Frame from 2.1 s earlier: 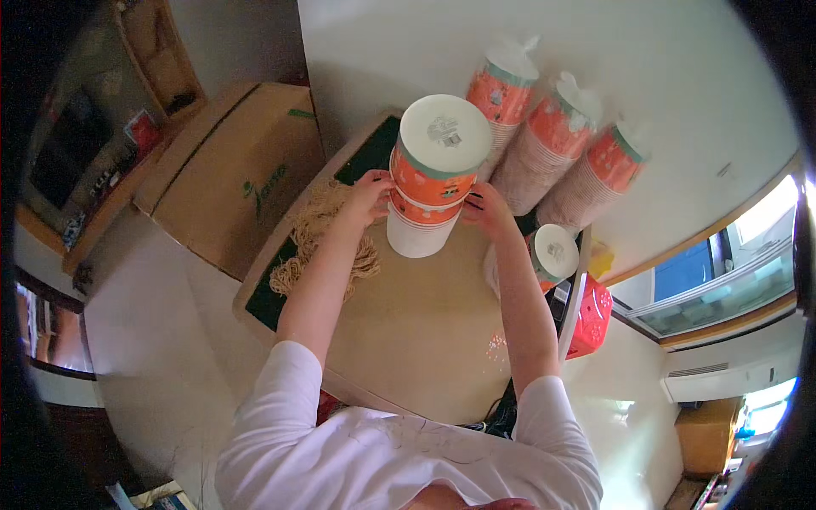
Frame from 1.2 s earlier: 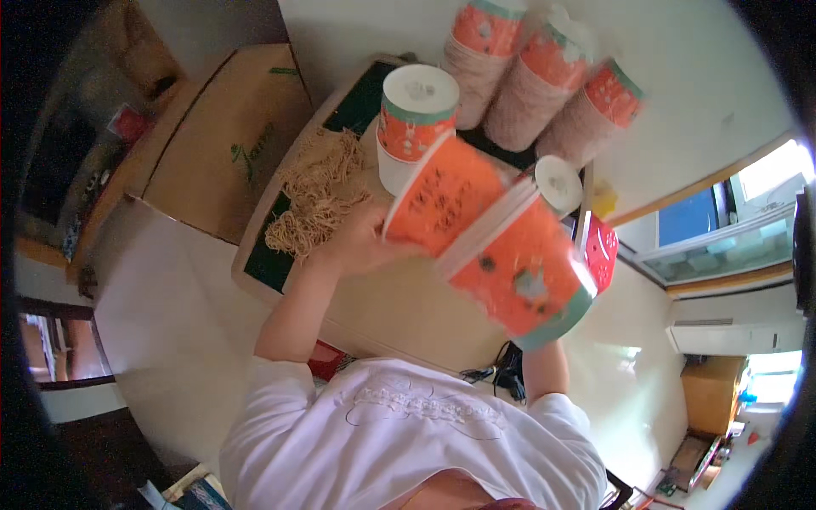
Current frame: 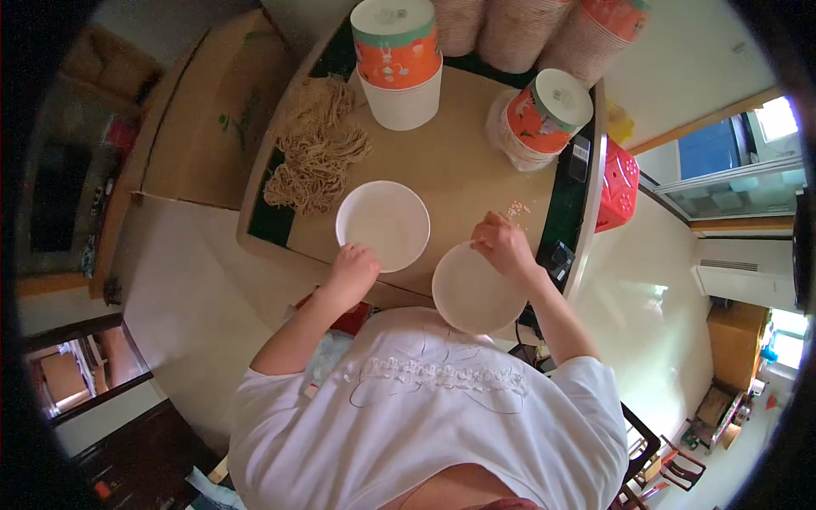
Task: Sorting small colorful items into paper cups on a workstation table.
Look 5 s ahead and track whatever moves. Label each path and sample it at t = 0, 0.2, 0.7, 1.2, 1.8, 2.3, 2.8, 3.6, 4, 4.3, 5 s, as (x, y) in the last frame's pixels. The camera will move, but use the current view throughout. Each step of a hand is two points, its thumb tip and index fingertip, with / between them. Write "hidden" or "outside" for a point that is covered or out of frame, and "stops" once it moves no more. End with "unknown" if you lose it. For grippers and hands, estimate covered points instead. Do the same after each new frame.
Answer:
orange paper bucket: (383, 226) (371, 236) stops
orange paper bucket: (465, 283) (457, 276) (436, 256) (444, 276) (459, 265) stops
orange paper bucket: hidden hidden hidden hidden (425, 163) (408, 180) (394, 195) (386, 159) stops
orange paper bucket: (479, 288) (481, 285) (481, 279) (485, 283) (488, 163) (422, 144) (405, 148) (493, 172) (475, 170) stops
left hand: (370, 270)/(371, 268) (371, 278)/(372, 271) (422, 256)/(427, 242) (449, 251)/(454, 242) (358, 193)/(352, 178) (349, 215)/(346, 205) (367, 150)/(353, 151) (316, 208)/(316, 204) (307, 193)/(305, 192) (318, 193)/(315, 193) (329, 177)/(329, 177)
right hand: (476, 248)/(477, 243) (487, 246)/(488, 240) (500, 237)/(501, 232) (503, 239)/(502, 232) (535, 121)/(541, 118) (462, 129)/(472, 134) (443, 122)/(447, 124) (534, 180)/(540, 175) (585, 230)/(585, 217) (616, 246)/(614, 233) (481, 239)/(463, 234)

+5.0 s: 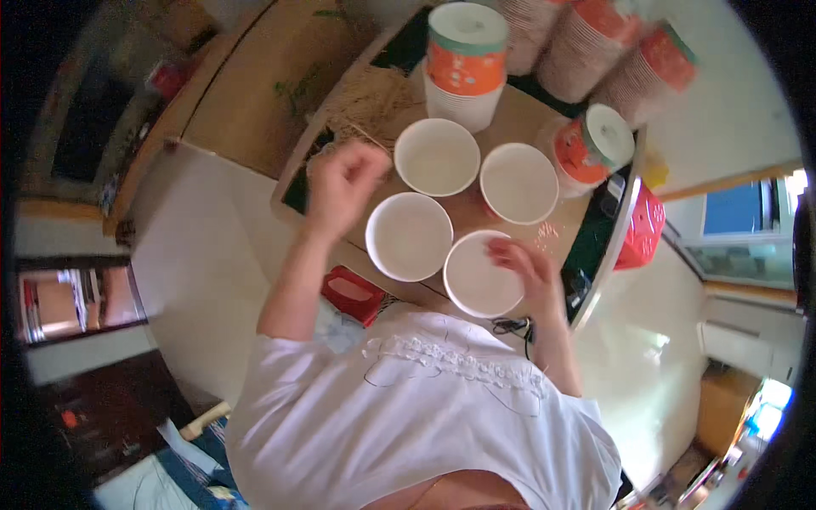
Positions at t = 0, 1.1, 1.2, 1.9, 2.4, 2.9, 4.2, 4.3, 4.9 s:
orange paper bucket: (483, 274) (483, 274) (483, 274) (483, 274) (469, 270) stops
piece of tan twine: (367, 136) (480, 309) (481, 311) (494, 299) (512, 271) (500, 291) hidden hidden hidden
left hand: (381, 163)/(380, 164) (482, 293)/(491, 276) (484, 300)/(496, 280) (486, 297)/(486, 301) (508, 278)/(502, 268) (489, 315)/(502, 279) (486, 293)/(498, 281) (488, 288)/(494, 282) (481, 272)/(482, 272)
right hand: (513, 248)/(497, 241) (495, 315)/(494, 314) (496, 316)/(496, 314) (504, 307)/(505, 303) (523, 271)/(521, 269) (508, 296)/(507, 295) (502, 294)/(508, 288) (501, 293)/(506, 287) (509, 300)/(512, 294)

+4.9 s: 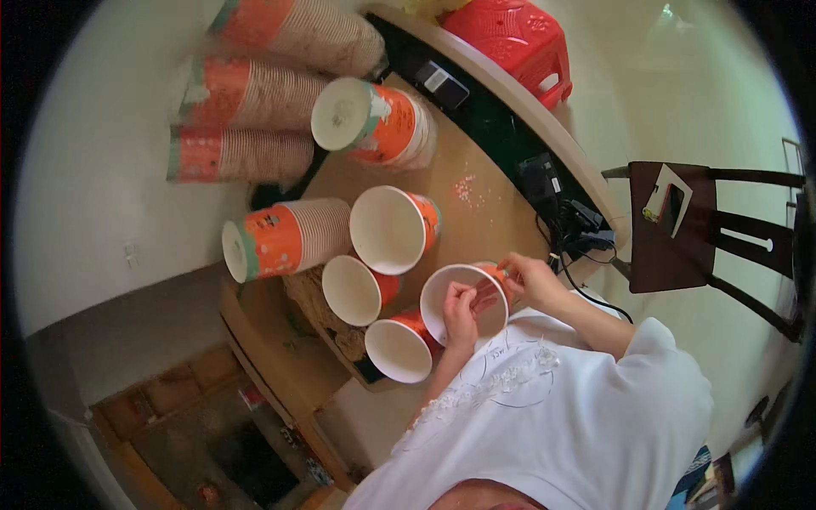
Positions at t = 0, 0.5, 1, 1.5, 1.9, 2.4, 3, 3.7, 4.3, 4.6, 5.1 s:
orange paper bucket: (465, 303) (460, 299) (460, 304) (448, 303) (439, 303) (435, 306) stops
left hand: (469, 289)/(469, 290) (478, 287)/(479, 288) (478, 284)/(477, 287) (487, 289)/(487, 285) (485, 281)/(485, 280) (469, 278)/(472, 284) (468, 279)/(469, 288) (469, 282)/(472, 275) (473, 284)/(475, 277) stops
right hand: (506, 281)/(503, 273) (487, 307)/(486, 303) (482, 277)/(483, 273) (479, 266)/(482, 262) (481, 271)/(479, 268) (483, 280)/(479, 274) (484, 283)/(476, 277) (483, 280)/(484, 276) stops

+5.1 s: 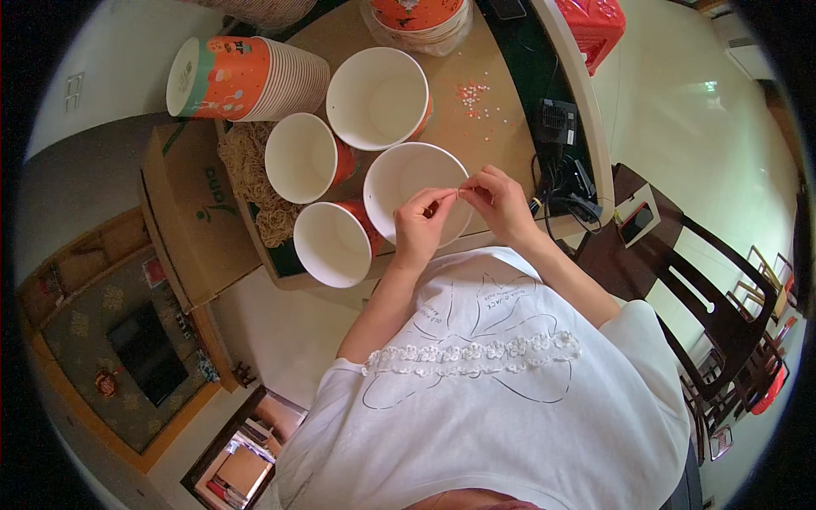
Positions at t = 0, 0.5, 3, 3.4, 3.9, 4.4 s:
piece of tan twine: (459, 190) (452, 194) (445, 196) (443, 195) (453, 212) (468, 230)
left hand: (450, 198)/(452, 191) (444, 194)/(448, 192) (437, 190)/(437, 194) (433, 187)/(432, 191) (444, 220)/(440, 223) (457, 253)/(451, 256)
right hand: (464, 196)/(466, 190) (460, 203)/(466, 194) (458, 203)/(464, 198) (457, 203)/(460, 198) (466, 215)/(465, 208) (480, 211)/(480, 206)

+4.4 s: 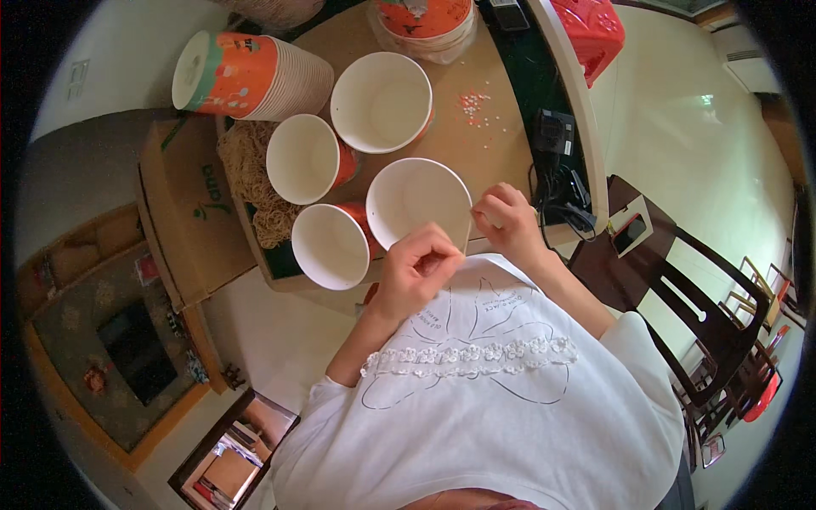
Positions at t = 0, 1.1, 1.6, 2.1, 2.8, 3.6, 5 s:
orange paper bucket: (418, 208) (484, 171) (436, 201) stops
piece of tan twine: (468, 235) hidden (379, 175) (415, 256) (516, 188) (499, 220) (471, 178)
left hand: (456, 257)/(450, 260) (347, 263)/(346, 259) (416, 240)/(420, 236) (455, 295)/(458, 291) (468, 222)/(466, 216) (493, 256)/(496, 247) (465, 178)/(464, 185)
right hand: (478, 218)/(478, 212) (527, 190)/(537, 176) (491, 226)/(493, 201) (508, 152)/(501, 171) (586, 107)/(587, 97) (498, 141)/(494, 157) (479, 179)/(479, 178)

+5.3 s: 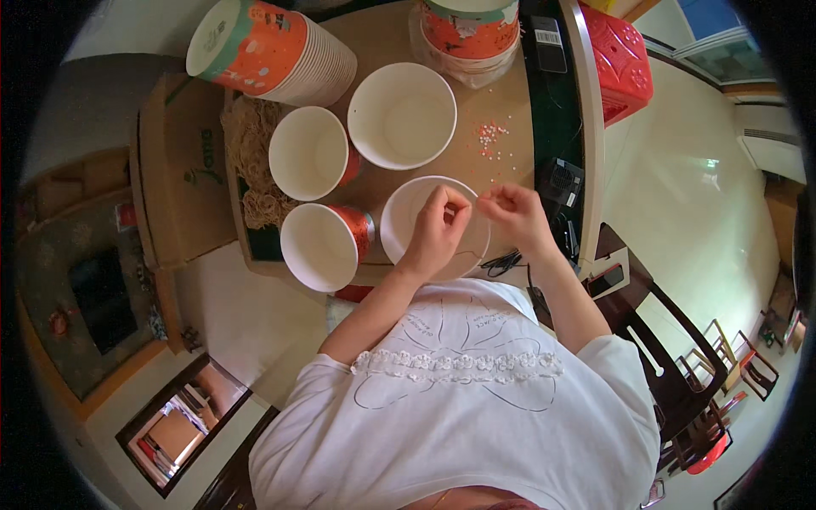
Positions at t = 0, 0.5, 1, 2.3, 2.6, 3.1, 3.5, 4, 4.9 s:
orange paper bucket: (433, 226) (435, 229) (432, 229) (423, 227) (423, 224) (423, 218) (421, 207) (422, 206) (416, 215)
piece of tan twine: (469, 252) (461, 196) (465, 193) (451, 205) (455, 204) (463, 213) (466, 205) (464, 211) (460, 195)
left hand: (466, 208)/(462, 207) (464, 202)/(454, 198) (464, 202)/(457, 199) (455, 221)/(461, 210) (452, 220)/(460, 205) (468, 230)/(458, 231) (469, 225)/(464, 223) (456, 217)/(451, 217) (452, 196)/(457, 198)
right hand: (480, 202)/(482, 202) (473, 183)/(473, 182) (473, 190)/(471, 187) (460, 193)/(459, 195) (456, 189)/(458, 189) (471, 210)/(471, 207) (470, 207)/(471, 203) (469, 207)/(472, 208) (465, 206)/(461, 195)

